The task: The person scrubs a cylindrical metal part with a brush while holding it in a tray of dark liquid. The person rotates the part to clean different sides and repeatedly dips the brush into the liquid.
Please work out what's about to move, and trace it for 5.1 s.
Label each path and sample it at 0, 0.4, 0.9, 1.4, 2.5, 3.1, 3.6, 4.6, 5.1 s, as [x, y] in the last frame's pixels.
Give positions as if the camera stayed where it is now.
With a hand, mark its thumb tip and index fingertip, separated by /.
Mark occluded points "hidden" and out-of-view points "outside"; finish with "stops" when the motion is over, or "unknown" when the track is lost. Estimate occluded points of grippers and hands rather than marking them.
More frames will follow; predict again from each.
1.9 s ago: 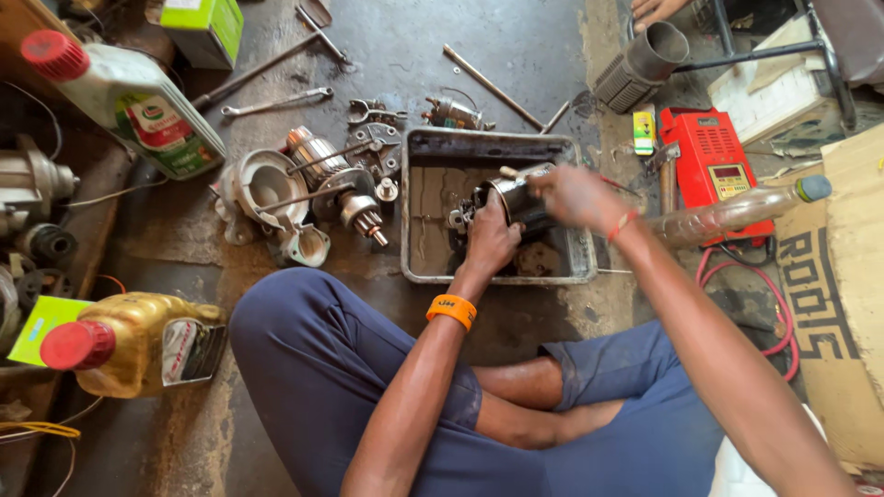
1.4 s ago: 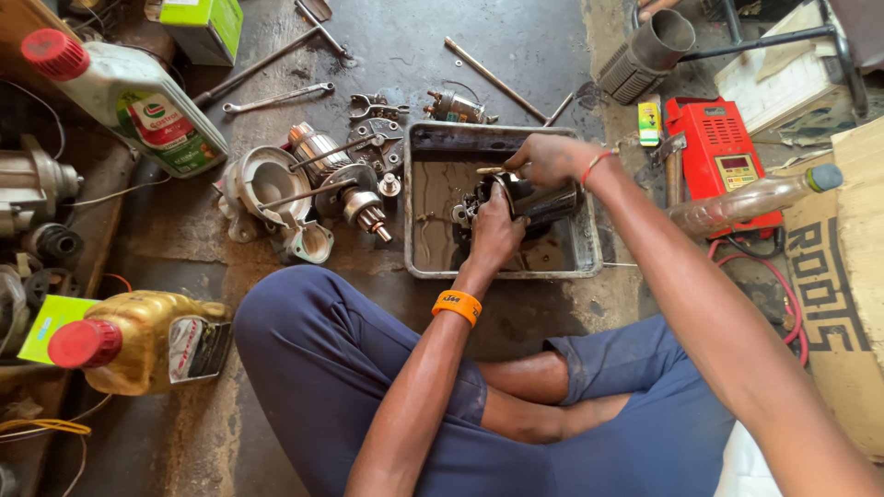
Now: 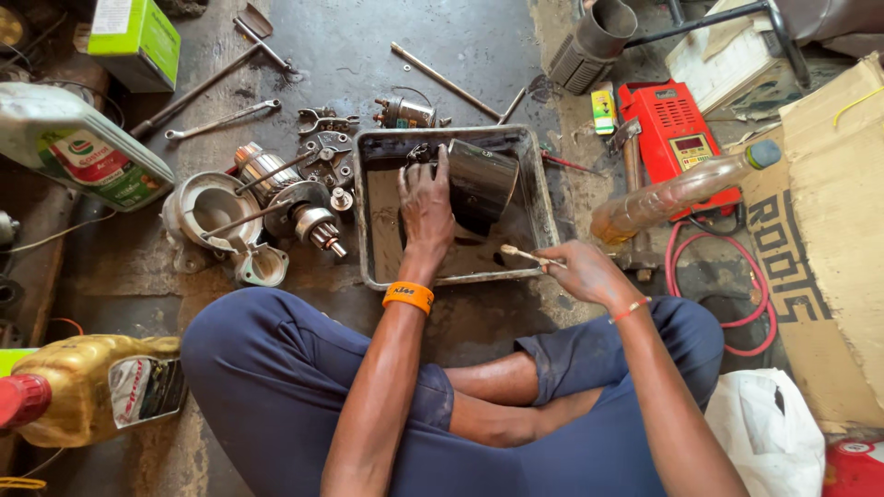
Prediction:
small scrubbing brush: [532, 257] [537, 219] [522, 191] [521, 198] [509, 156] [516, 238] [504, 151] stops
left hand: [432, 191]/[438, 139] [474, 215]/[434, 142] [472, 217]/[434, 145] [478, 210]/[434, 142] [452, 208]/[428, 146] [467, 184]/[424, 141] [451, 212]/[443, 147] stops
right hand: [548, 264]/[536, 248] [550, 234]/[542, 232] [532, 208]/[528, 187] [533, 222]/[528, 209] [514, 181]/[515, 162] [536, 252]/[528, 243] [516, 174]/[510, 158] [510, 170]/[507, 152] [516, 174]/[513, 162]

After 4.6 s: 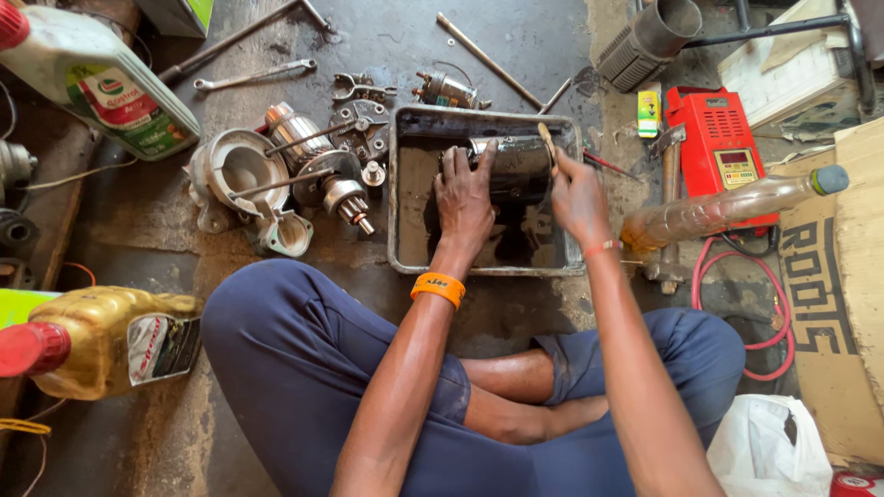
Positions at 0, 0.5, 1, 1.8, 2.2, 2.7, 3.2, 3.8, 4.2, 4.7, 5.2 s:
black cylindrical metal motor housing: [511, 170] [510, 167] [513, 168] [513, 163] [516, 152] [512, 159] [512, 176] [501, 172] stops
small scrubbing brush: [551, 148] [553, 151] [556, 157] [559, 194] [547, 219] [553, 192] [566, 223] [487, 159] [492, 182] [499, 206] [509, 242]
left hand: [486, 205]/[492, 139] [488, 202]/[491, 140] [482, 204]/[493, 138] [491, 199]/[491, 126] [506, 191]/[497, 164] [493, 193]/[482, 181] [501, 178]/[481, 171] [503, 179]/[498, 169] [496, 181]/[495, 172] [468, 157]/[479, 164] [485, 165]/[493, 153]
right hand: [560, 171]/[559, 152] [567, 176]/[564, 163] [561, 185]/[560, 170] [568, 227]/[566, 210] [563, 231]/[555, 219] [546, 195]/[545, 180] [574, 234]/[568, 235] [506, 182]/[497, 175] [511, 194]/[506, 194] [529, 234]/[506, 206] [536, 252]/[511, 232]

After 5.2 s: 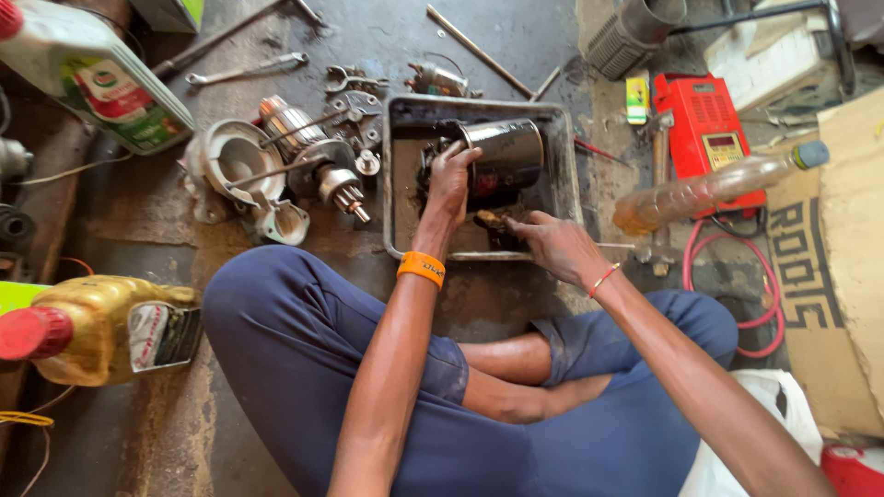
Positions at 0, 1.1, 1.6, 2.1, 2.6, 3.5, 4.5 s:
small scrubbing brush: [503, 225] [542, 126] [533, 123] [554, 222] [536, 209] [497, 145] [537, 155]
left hand: [478, 151]/[484, 139] [493, 162]/[490, 147] [494, 161]/[489, 142] [500, 179]/[478, 155] [492, 166]/[476, 152] [481, 173]/[461, 119] [485, 171]/[473, 128]
right hand: [529, 234]/[505, 215] [557, 140]/[546, 131] [547, 137]/[540, 128] [566, 237]/[557, 216] [545, 229]/[535, 214] [531, 163]/[517, 143] [532, 183]/[532, 152]

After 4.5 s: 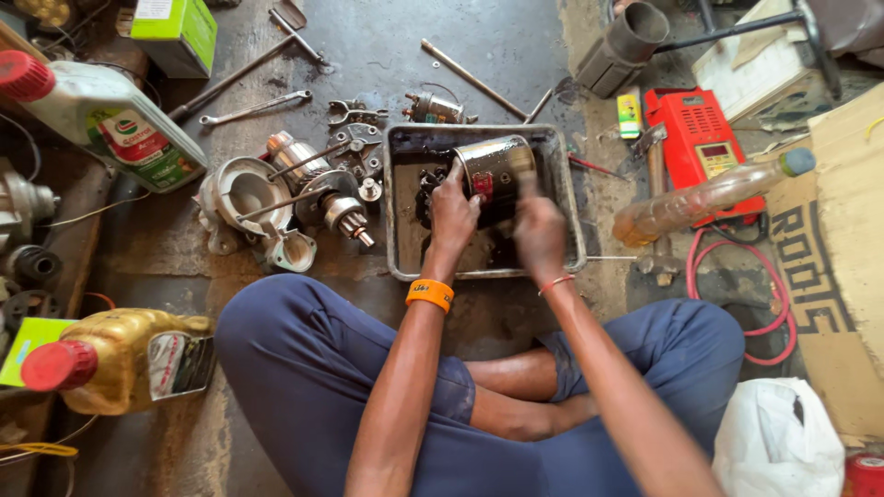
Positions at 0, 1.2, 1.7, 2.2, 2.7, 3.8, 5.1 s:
small scrubbing brush: [525, 177] [492, 187] [523, 176] [489, 190] [540, 223] [511, 236] [525, 177]
left hand: [476, 195]/[462, 155] [474, 191]/[456, 151] [463, 197]/[459, 150] [467, 193]/[457, 149] [467, 190]/[452, 157] [471, 171]/[460, 182] [475, 204]/[465, 189]
right hand: [522, 204]/[520, 174] [507, 211]/[500, 185] [526, 207]/[526, 181] [522, 204]/[517, 204] [547, 238]/[543, 232] [532, 247]/[520, 231] [520, 212]/[513, 212]

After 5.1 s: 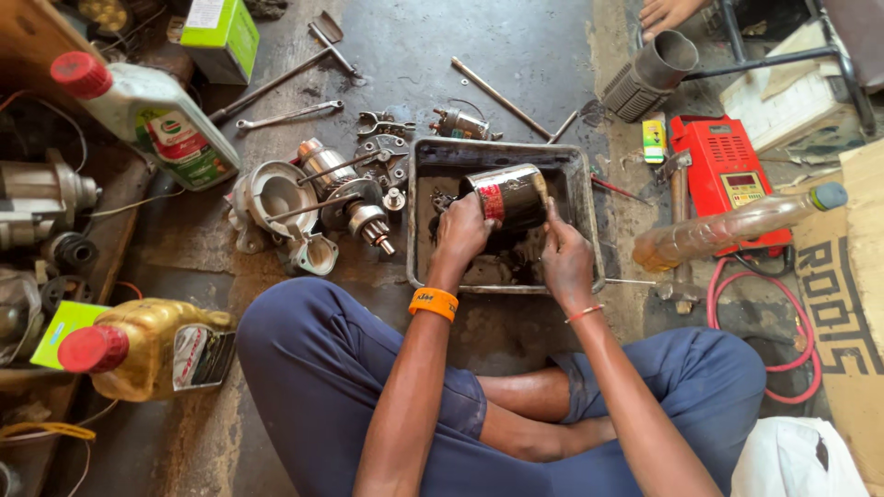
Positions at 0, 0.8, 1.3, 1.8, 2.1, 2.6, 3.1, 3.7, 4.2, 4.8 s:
small scrubbing brush: [544, 197] [511, 210] [492, 208] [498, 209] [514, 191] [485, 179] [554, 247] [549, 256] [544, 250] [544, 259]
left hand: [493, 221]/[484, 207] [493, 213]/[479, 206] [490, 216]/[483, 203] [485, 211]/[479, 197] [479, 204]/[480, 197] [485, 209]/[478, 196] [489, 218]/[462, 202] [500, 246]/[474, 220] [494, 242]/[469, 225] [503, 221]/[489, 213]
right hand: [538, 232]/[531, 231] [537, 231]/[527, 215] [515, 232]/[508, 216] [517, 236]/[509, 210] [519, 221]/[512, 203] [502, 201]/[488, 182] [566, 258]/[557, 244] [552, 263]/[543, 243] stops

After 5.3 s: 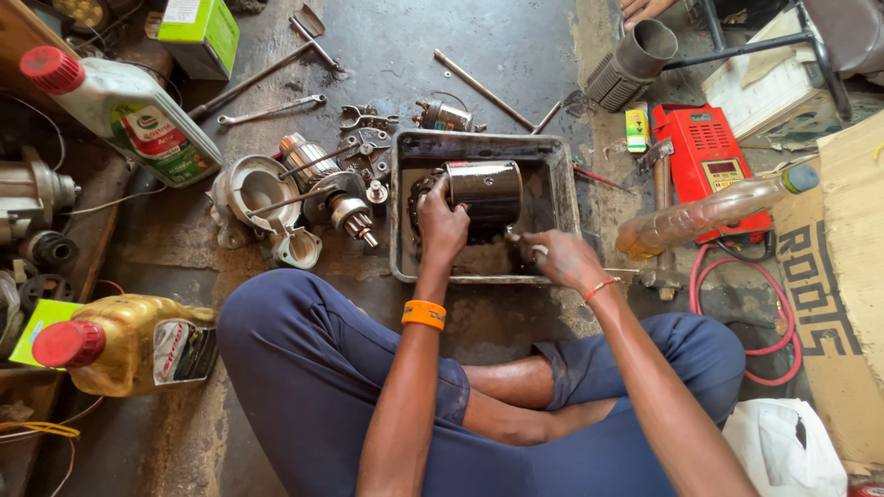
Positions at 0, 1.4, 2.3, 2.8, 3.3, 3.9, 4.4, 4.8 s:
black cylindrical metal motor housing: [481, 193] [479, 180] stops
small scrubbing brush: [529, 243] [486, 188] [482, 193] [475, 197] [497, 201] [549, 245] [534, 238] [509, 239]
left hand: [461, 198]/[442, 169] [463, 207]/[446, 189] [458, 202]/[444, 187] [451, 200]/[441, 185] [451, 200]/[433, 176] [527, 181]/[467, 145] [481, 232]/[455, 143] [494, 227]/[457, 147]
right hand: [537, 255]/[526, 239] [508, 213]/[498, 185] [507, 212]/[502, 213] [498, 219]/[491, 204] [514, 227]/[506, 222] [545, 254]/[534, 234] [552, 252]/[544, 241] [531, 248]/[528, 247]

